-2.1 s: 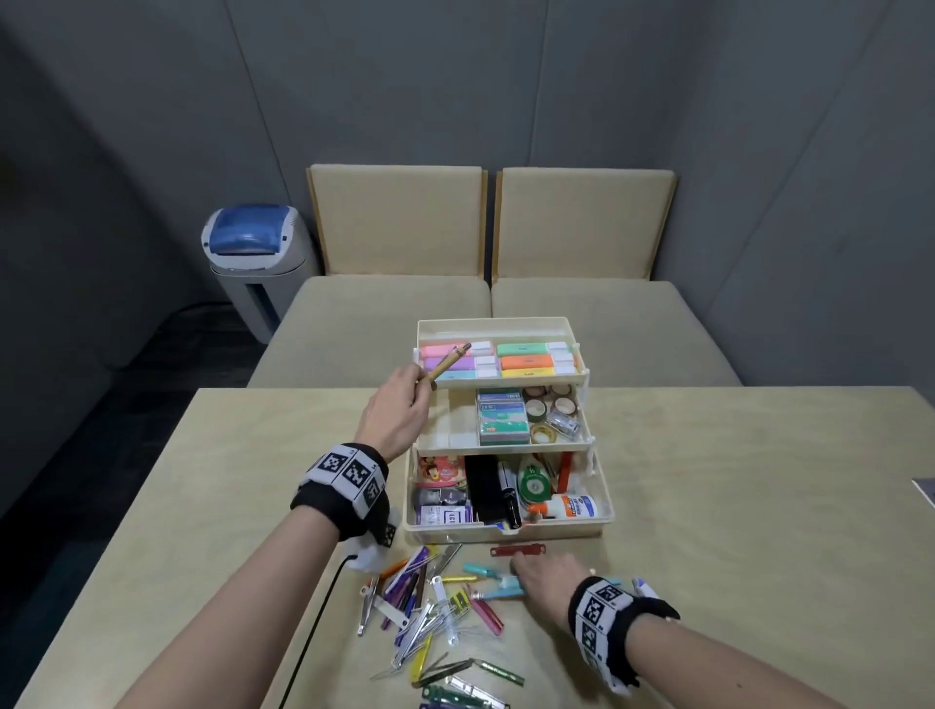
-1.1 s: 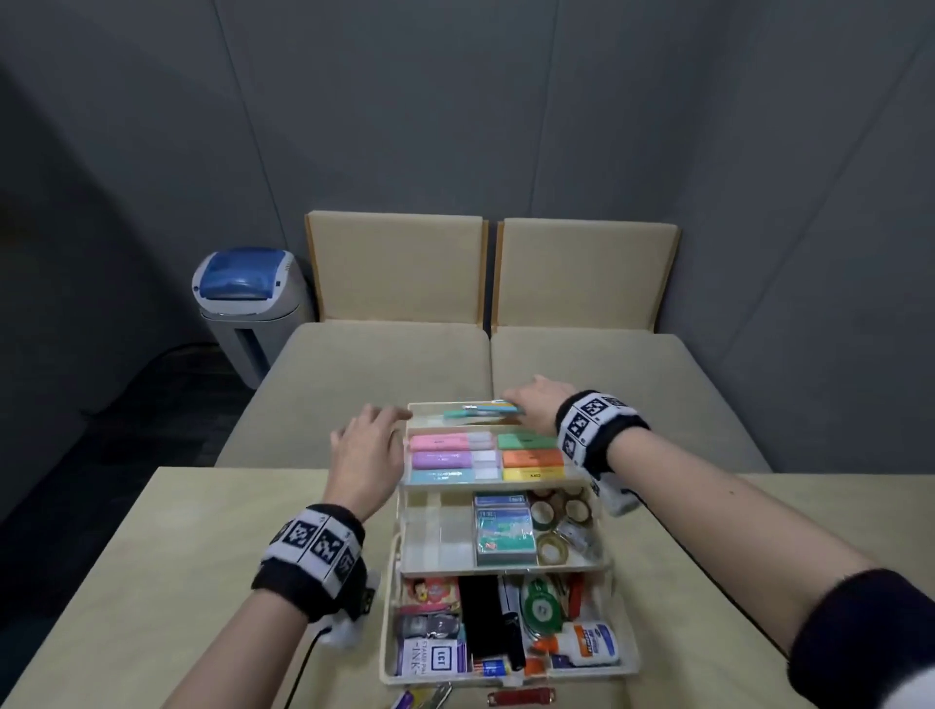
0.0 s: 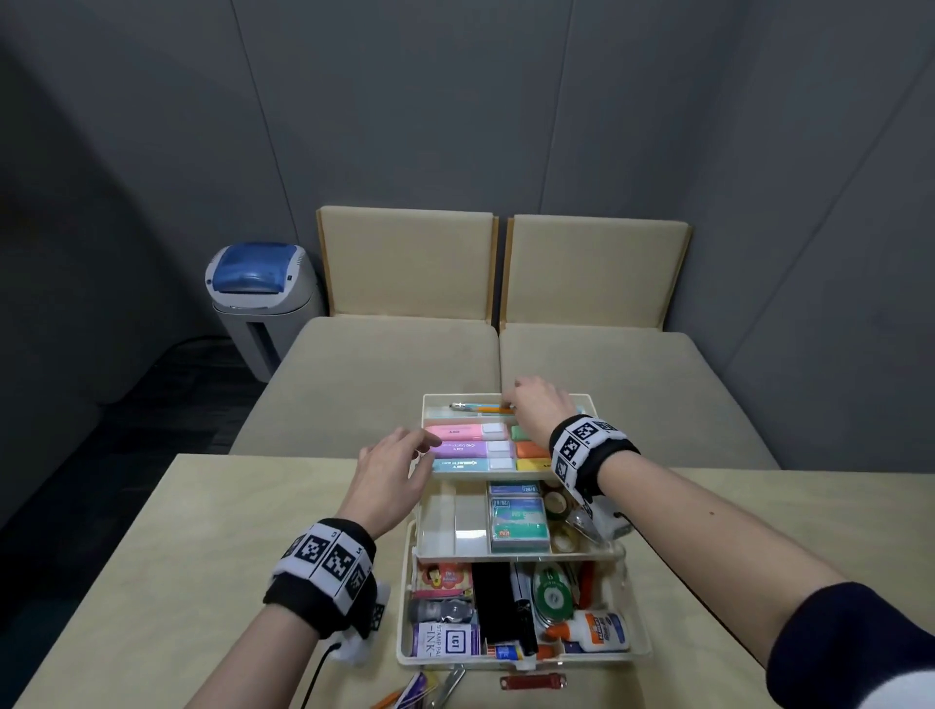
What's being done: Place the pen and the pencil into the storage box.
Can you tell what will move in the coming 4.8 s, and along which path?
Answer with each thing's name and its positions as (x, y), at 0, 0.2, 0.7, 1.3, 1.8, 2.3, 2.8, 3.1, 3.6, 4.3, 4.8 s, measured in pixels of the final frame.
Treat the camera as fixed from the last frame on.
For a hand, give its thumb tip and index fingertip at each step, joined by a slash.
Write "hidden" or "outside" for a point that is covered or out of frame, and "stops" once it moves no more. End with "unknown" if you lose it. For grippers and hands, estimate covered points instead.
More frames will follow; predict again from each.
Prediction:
light blue pen: (486, 408) (491, 408) (516, 410) stops
white glue pen with blue end: outside outside outside outside outside (604, 618) (530, 580) (531, 576) (527, 592) (534, 594) (534, 594)
left hand: (431, 452)/(441, 445) (425, 457)/(435, 451) (546, 637)/(547, 634) outside outside outside outside outside outside outside outside
right hand: (518, 406)/(504, 403) (526, 410)/(516, 411) (618, 579)/(604, 580) outside outside (606, 631)/(620, 635) (534, 602)/(545, 578) (544, 609)/(550, 580) (534, 637)/(537, 631) outside/(475, 707) outside/(490, 694)

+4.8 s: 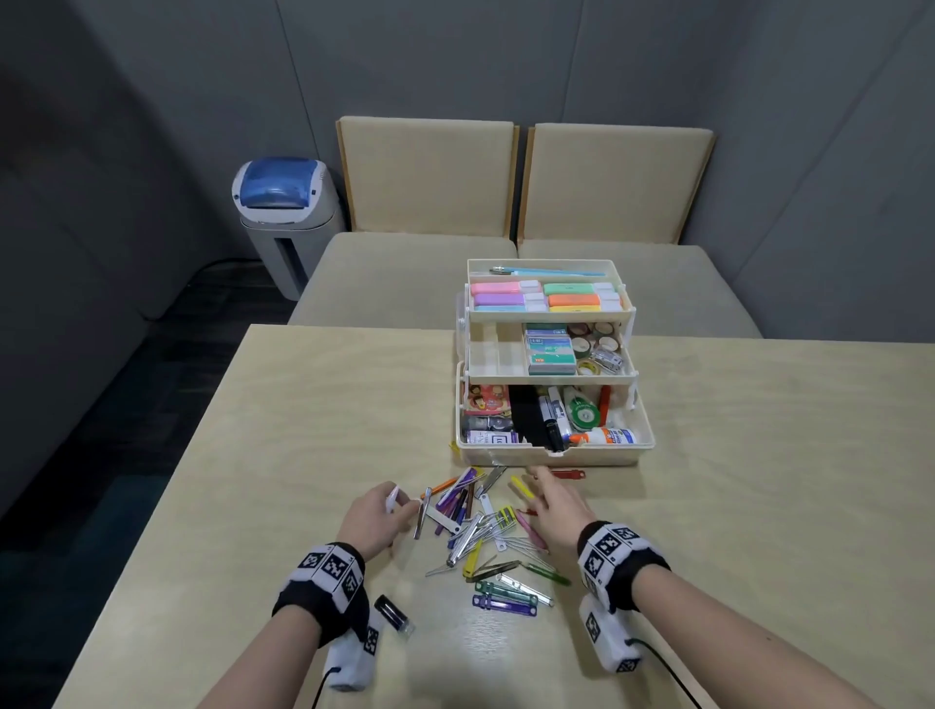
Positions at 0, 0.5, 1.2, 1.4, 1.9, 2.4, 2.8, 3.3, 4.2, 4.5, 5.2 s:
white and green correction tape: (393, 498) (411, 493) (522, 397) (560, 409) (561, 442) stops
short yellow pencil: (523, 490) (560, 488) (566, 513) (586, 516) (603, 513) (541, 501) (558, 501) hidden hidden hidden hidden
white paper fastener: (443, 519) (443, 519) (443, 519) (443, 519) (443, 519) (443, 519) hidden hidden hidden (423, 539) (423, 533)
left hand: (418, 501)/(406, 512) (423, 494)/(417, 493) (523, 404)/(523, 403) (550, 416)/(570, 403) (551, 443)/(553, 438) (463, 417)/(468, 420) (458, 477)/(449, 471) (464, 496)/(444, 491) (460, 501)/(459, 490) (447, 477)/(437, 481) (414, 458)/(414, 474)
right hand: (535, 501)/(526, 478) (561, 497)/(554, 505) (556, 519)/(552, 525) (576, 521)/(573, 527) (592, 516)/(594, 530) (531, 513)/(540, 505) (551, 506)/(553, 523) (550, 505)/(545, 512) (523, 502)/(525, 521) (503, 487)/(499, 508) (475, 472)/(482, 487)

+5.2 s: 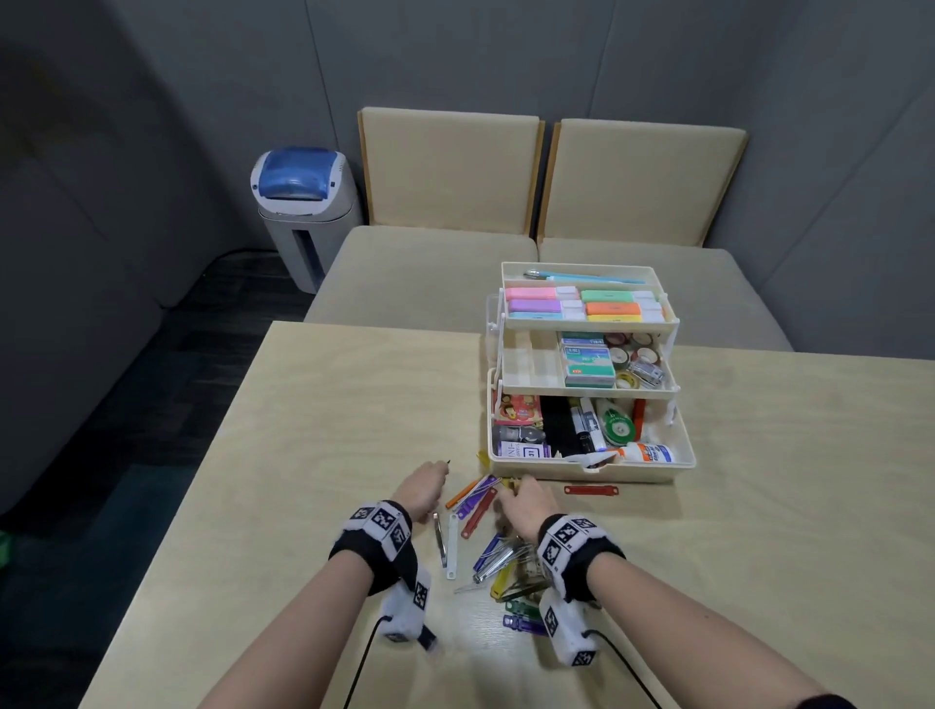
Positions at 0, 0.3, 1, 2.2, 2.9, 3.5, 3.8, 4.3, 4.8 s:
short red pencil: hidden hidden hidden hidden hidden hidden (607, 576) (618, 524) (616, 506)
short green pencil: (581, 595) (581, 595) (581, 595) (581, 595) hidden hidden (577, 557) (592, 499) (596, 478)
short orange pencil: (462, 493) (462, 493) hidden hidden (413, 504) hidden hidden hidden hidden
short brown pencil: hidden hidden hidden (618, 514) (593, 540) (572, 561) (568, 537) (561, 494) (561, 494)
left hand: (443, 469)/(443, 486) (452, 469)/(453, 478) (474, 489)/(459, 488) (471, 482)/(467, 502) (418, 472)/(418, 498) (420, 504)/(426, 520) (456, 463)/(467, 477) (527, 355)/(534, 357) (526, 354)/(525, 352)
right hand: (506, 485)/(512, 501) (535, 498)/(526, 518) (494, 527)/(500, 522) (600, 515)/(593, 526) (561, 577)/(570, 567) (569, 572)/(583, 568) (573, 533)/(572, 567) (587, 485)/(591, 494) (584, 473)/(585, 481)

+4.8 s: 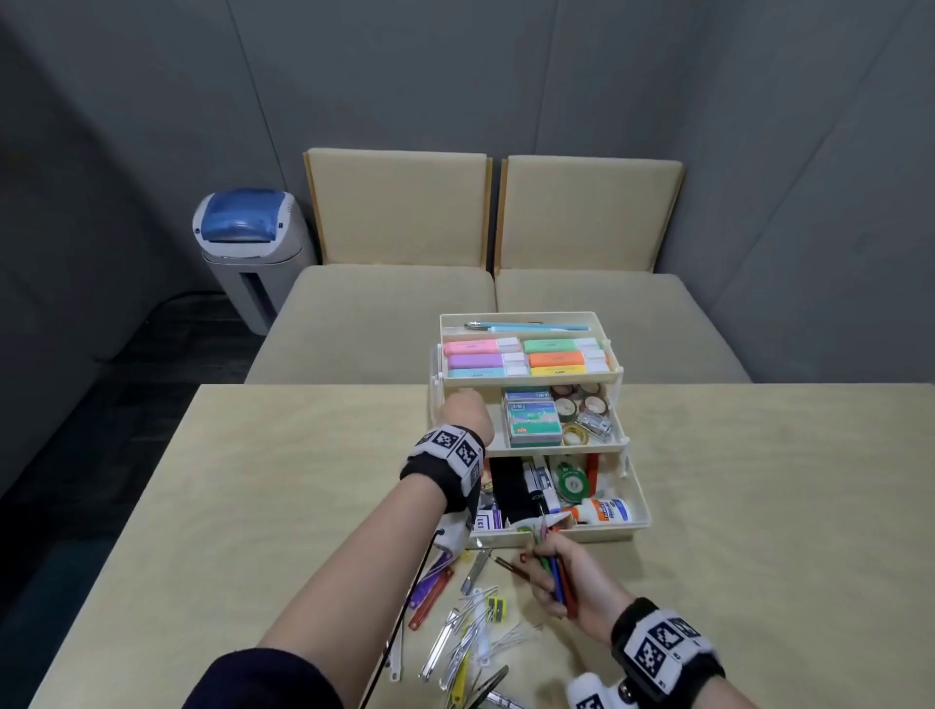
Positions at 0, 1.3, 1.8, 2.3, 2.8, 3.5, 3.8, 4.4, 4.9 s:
short yellow pencil: hidden (464, 428) (455, 418) (457, 409) (459, 400) (456, 435) (466, 429) stops
short brown pencil: (513, 569) (513, 569) (513, 569) (513, 569) (513, 569) (513, 569) (506, 565) (511, 570) (465, 409)
left hand: (469, 414)/(469, 411) (365, 458)/(385, 462) (386, 451)/(405, 453) (465, 421)/(453, 419) (441, 410)/(440, 414) (439, 402)/(441, 405) (445, 402)/(444, 402) (447, 403)/(453, 408) (375, 465)/(382, 452)
right hand: (532, 551)/(534, 558) (452, 421)/(451, 420) (473, 423)/(473, 414) (503, 428)/(508, 418) (502, 424)/(510, 416) (516, 521)/(510, 523) (524, 575)/(520, 568) (518, 586)/(524, 588) (462, 418)/(472, 436)

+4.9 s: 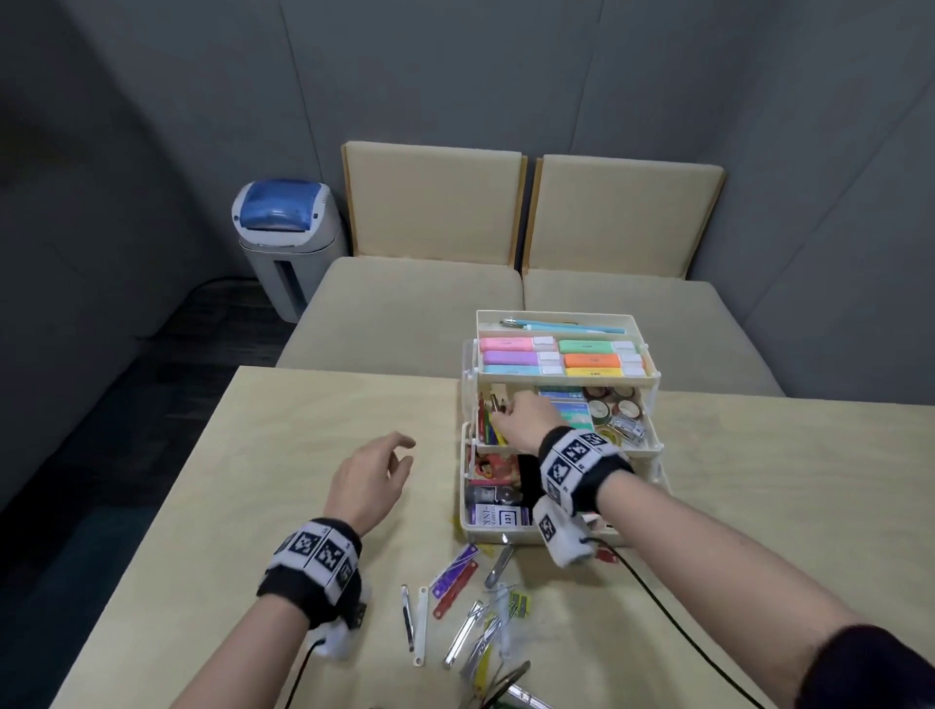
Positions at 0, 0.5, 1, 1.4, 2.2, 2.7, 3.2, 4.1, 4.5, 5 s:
white and green correction tape: (566, 522) (566, 522) (566, 522) (566, 522) (557, 522) (595, 472) (595, 476) (596, 482) (554, 486) (557, 491)
black pencil lead case: hidden outside outside outside (544, 485) (572, 508) hidden hidden hidden hidden
left hand: (408, 455)/(414, 442) (421, 559)/(416, 565) outside outside/(410, 690) (551, 486)/(542, 470) (561, 510)/(576, 494) (565, 513)/(551, 509) (562, 512)/(558, 513) (507, 491)/(509, 494) (427, 544)/(432, 547)
right hand: (494, 414)/(504, 432) (514, 591)/(517, 594) (522, 680)/(515, 655) (548, 692)/(535, 666) (577, 519)/(577, 512) (612, 482)/(620, 485) (615, 477)/(614, 478) (618, 476)/(616, 480) (573, 498)/(581, 497) (561, 507)/(571, 496)

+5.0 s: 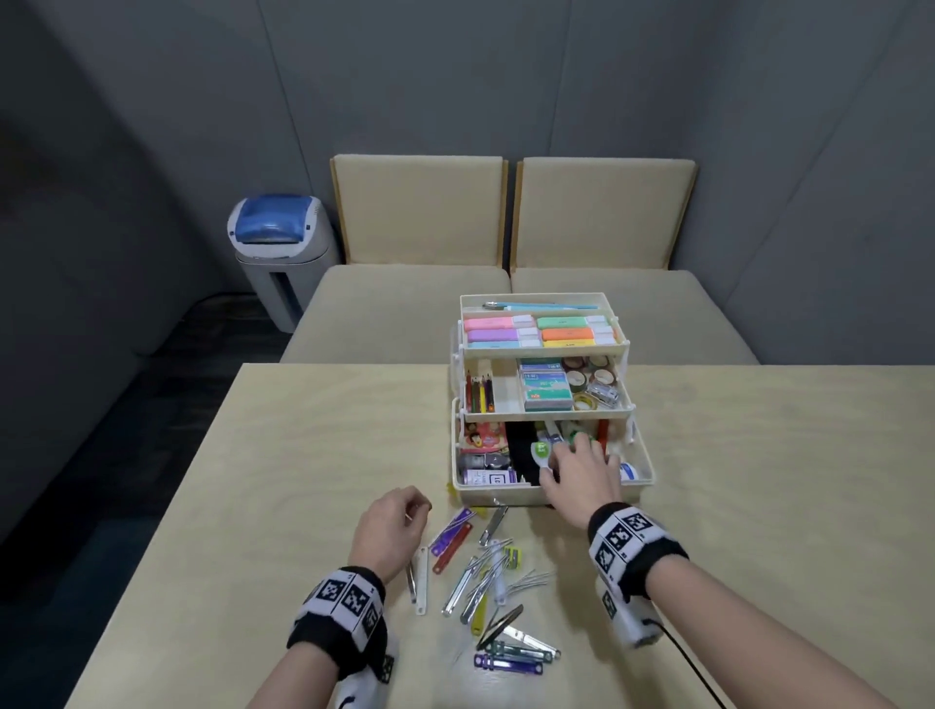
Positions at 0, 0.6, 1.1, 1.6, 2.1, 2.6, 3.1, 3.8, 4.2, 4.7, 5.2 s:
yellow pencil sharpener: (513, 557) (520, 566) (532, 523) (476, 378) (478, 366) stops
red paper fastener: (576, 509) (576, 509) (576, 509) (576, 509) (576, 509) (576, 509) (565, 508) (545, 543) (532, 565) (519, 564) hidden
red paper fastener: (451, 547) (451, 547) (451, 547) (451, 547) (451, 547) (451, 547) (459, 559) (459, 524) (466, 533) (467, 530) (447, 520)
purple paper fastener: (450, 531) (450, 531) (450, 531) (450, 531) (450, 531) (450, 531) (450, 531) (450, 531) (453, 552) (474, 570) (474, 570)
left hand: (423, 502)/(429, 506) (404, 552)/(402, 544) (438, 542)/(425, 535) (435, 532)/(423, 524) (429, 497)/(424, 496) (446, 564)/(416, 540) (443, 569)/(434, 561) (439, 531)/(449, 484) (452, 544)/(457, 516) (455, 547)/(459, 535) (441, 552)/(452, 541)
right hand: (544, 463)/(554, 455) (527, 573)/(516, 552) (528, 525)/(536, 515) (483, 386)/(482, 377) (470, 384)/(472, 378) (508, 571)/(492, 540) (568, 529)/(578, 500) (503, 579)/(496, 538) (545, 592)/(539, 549) (498, 590)/(508, 538) (517, 579)/(513, 554)

